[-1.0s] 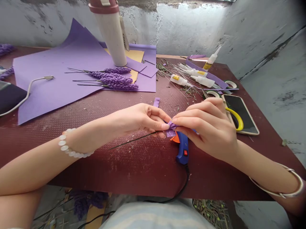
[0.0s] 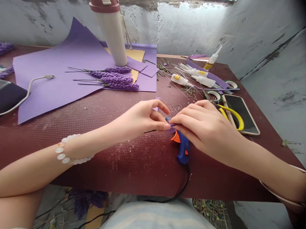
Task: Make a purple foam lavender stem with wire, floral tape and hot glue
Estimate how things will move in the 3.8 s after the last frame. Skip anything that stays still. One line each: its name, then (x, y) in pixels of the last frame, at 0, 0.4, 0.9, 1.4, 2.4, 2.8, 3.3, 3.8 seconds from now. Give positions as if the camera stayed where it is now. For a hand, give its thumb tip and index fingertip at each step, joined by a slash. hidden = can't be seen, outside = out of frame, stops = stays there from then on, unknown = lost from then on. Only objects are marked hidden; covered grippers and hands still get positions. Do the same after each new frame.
purple lavender flower on wire stem: (171, 125) (171, 130) (173, 136) (172, 130) (175, 138) (176, 140) (175, 139) (174, 124)
left hand: (174, 128)/(171, 116) (176, 132)/(176, 124) (173, 140)/(175, 134) (176, 136)/(177, 122) (177, 142)/(187, 137) (176, 143)/(184, 139) (173, 143)/(181, 139) (173, 135)/(174, 128)
right hand: (177, 126)/(174, 126) (177, 128)/(174, 129) (180, 131)/(173, 135) (176, 128)/(172, 128) (186, 136)/(179, 142) (186, 142)/(177, 140) (181, 137)/(177, 137) (179, 122)/(177, 121)

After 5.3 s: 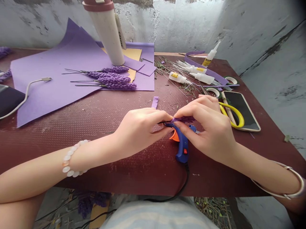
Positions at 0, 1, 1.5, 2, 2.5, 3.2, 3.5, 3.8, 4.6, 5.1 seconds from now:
purple lavender flower on wire stem: (176, 120) (174, 115) (178, 112) (180, 111) (182, 112) (172, 111) (172, 108) (167, 101) (147, 92) (147, 94)
small purple foam strip: (155, 102) (155, 102) (155, 105) (157, 99) (154, 105) (151, 110) stops
left hand: (169, 126)/(169, 123) (154, 90)/(156, 89) (154, 100)/(153, 99) (154, 94)/(156, 93) (149, 100)/(153, 95) (137, 110)/(146, 109) (166, 116)/(170, 121) (160, 109)/(161, 114) (140, 97)/(141, 99) (140, 98)/(143, 97)
right hand: (178, 120)/(178, 121) (178, 114)/(178, 115) (182, 111)/(182, 111) (184, 111)/(184, 111) (188, 110)/(188, 108) (178, 104)/(176, 106) (179, 104)/(178, 102) (192, 97)/(187, 84) (173, 141)/(188, 146) (178, 142)/(186, 146)

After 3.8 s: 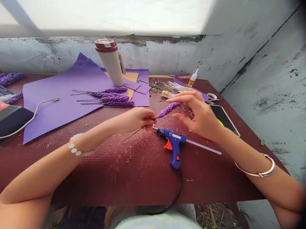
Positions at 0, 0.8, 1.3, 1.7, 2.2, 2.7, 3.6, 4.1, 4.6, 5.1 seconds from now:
purple lavender flower on wire stem: (159, 116) (144, 108) (143, 109) (145, 109) (146, 109) (147, 109) (144, 111) stops
blue hot glue gun: (174, 141) (174, 141) (173, 140) (174, 140) (174, 139) (174, 140) (174, 140) (173, 140) (183, 136) (185, 137)
left hand: (154, 122)/(155, 126) (137, 112)/(138, 114) (138, 113)/(140, 111) (142, 112)/(142, 109) (144, 110)/(142, 111) (144, 110)/(142, 114) (139, 111)/(141, 111) (141, 106)/(141, 108) (149, 104)/(150, 108) (149, 111)/(142, 113)
right hand: (177, 112)/(172, 103) (167, 149)/(180, 153) (171, 150)/(178, 154) (174, 151)/(179, 153) (174, 152)/(178, 154) (174, 151)/(178, 154) (174, 151)/(179, 154) (174, 151)/(178, 154) (182, 150)/(184, 149) (184, 150)/(187, 148)

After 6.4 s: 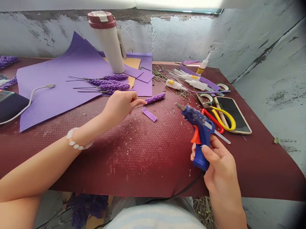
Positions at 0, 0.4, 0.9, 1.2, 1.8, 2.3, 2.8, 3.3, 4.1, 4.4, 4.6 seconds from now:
small purple foam strip: (149, 114) (149, 114) (155, 118) (161, 117) stops
blue hot glue gun: (203, 127) (213, 127) (203, 127) (204, 127) (207, 127) (206, 127) (206, 126) (203, 127) stops
left hand: (144, 100)/(134, 110) (136, 101)/(142, 103) (151, 107)/(147, 111) (153, 104)/(149, 111) (167, 194)/(169, 197) (161, 124)/(166, 126) (151, 107)/(153, 106) (151, 108)/(148, 108) (150, 130)/(161, 111) (152, 118)/(166, 97) (149, 100)/(159, 101)
right hand: (201, 144)/(199, 136) (207, 147)/(209, 137) (197, 145)/(200, 135) (198, 144)/(200, 134) (202, 144)/(202, 137) (202, 143)/(202, 136) (201, 143)/(201, 137) (200, 144)/(201, 136) stops

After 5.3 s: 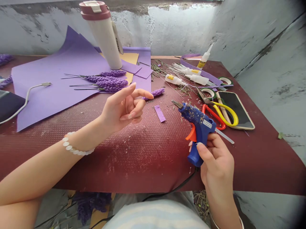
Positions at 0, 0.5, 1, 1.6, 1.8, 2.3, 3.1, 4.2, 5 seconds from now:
small purple foam strip: (160, 114) (160, 114) (160, 114) (160, 113) (161, 116) (158, 121) (179, 146) (169, 145) (164, 132)
blue hot glue gun: (202, 125) (201, 125) (200, 125) (205, 125) (212, 127) (215, 128) (214, 130) (208, 130) (210, 136)
left hand: (138, 82)/(153, 98) (147, 96)/(159, 105) (152, 110)/(157, 101) (163, 115)/(159, 106) (162, 115)/(160, 111) (165, 111)/(160, 108) (171, 128)/(173, 134) (178, 143)/(173, 145) (170, 127)/(172, 131)
right hand: (197, 143)/(200, 136) (197, 142)/(199, 137) (195, 143)/(198, 137) (198, 143)/(200, 134) (204, 141)/(205, 133) (193, 138)/(200, 137) (181, 141)/(196, 135) (182, 139)/(192, 131) (192, 142)/(190, 142)

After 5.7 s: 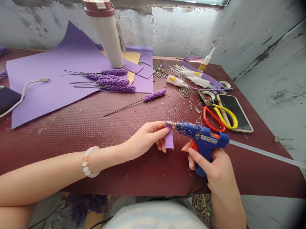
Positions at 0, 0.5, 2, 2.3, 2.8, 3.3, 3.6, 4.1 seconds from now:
left hand: (173, 130)/(172, 138) (172, 128)/(173, 135) (172, 128)/(173, 136) (172, 129)/(176, 129) (171, 128)/(174, 130) (170, 130)/(176, 130) (171, 130)/(176, 122) (170, 128)/(174, 121)
right hand: (189, 147)/(185, 149) (188, 147)/(186, 148) (187, 147)/(189, 158) (188, 147)/(191, 158) (189, 147)/(192, 163) (189, 147)/(191, 157) (188, 148)/(192, 158) (187, 148)/(190, 153)

